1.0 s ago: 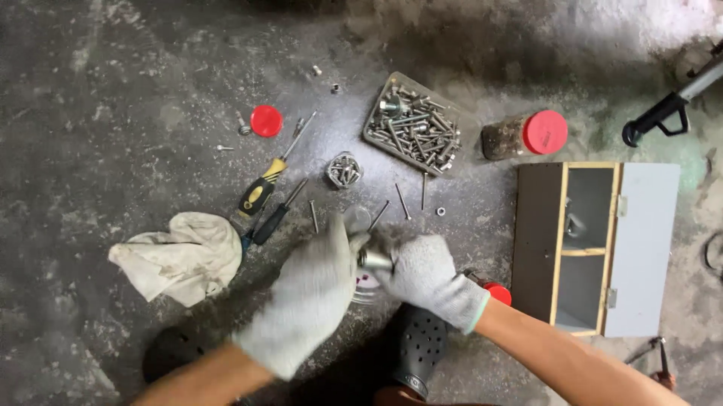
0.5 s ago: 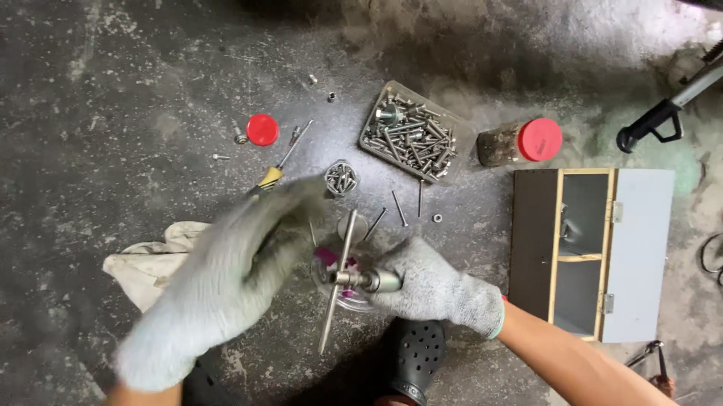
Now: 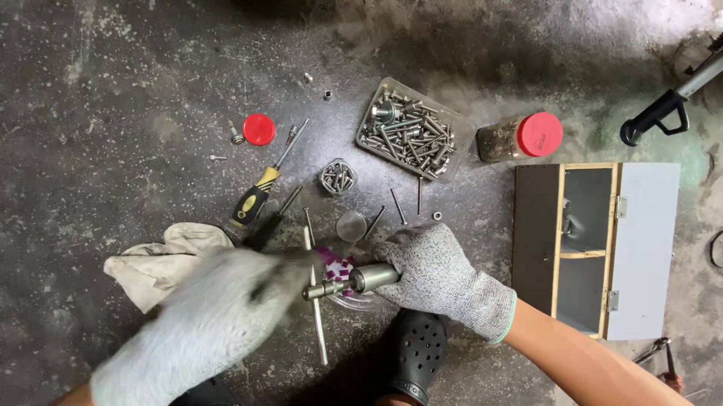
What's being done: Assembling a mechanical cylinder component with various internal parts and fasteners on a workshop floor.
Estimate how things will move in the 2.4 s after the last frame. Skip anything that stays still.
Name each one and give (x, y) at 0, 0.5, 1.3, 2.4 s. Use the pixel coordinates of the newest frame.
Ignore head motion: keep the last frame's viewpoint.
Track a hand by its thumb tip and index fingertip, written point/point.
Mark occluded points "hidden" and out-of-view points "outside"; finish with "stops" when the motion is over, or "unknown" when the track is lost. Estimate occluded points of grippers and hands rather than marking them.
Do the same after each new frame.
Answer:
silver metal cylinder: (375, 276) (368, 275) (365, 266) (371, 252)
metal T-handle tap wrench: (316, 290) (307, 293) (303, 280) (301, 259)
left hand: (307, 275)/(283, 303) (283, 284)/(257, 302) (301, 300)/(296, 265) (298, 299)/(286, 255)
right hand: (375, 288)/(379, 253) (379, 286)/(383, 245) (389, 274)/(392, 244) (398, 262)/(397, 230)

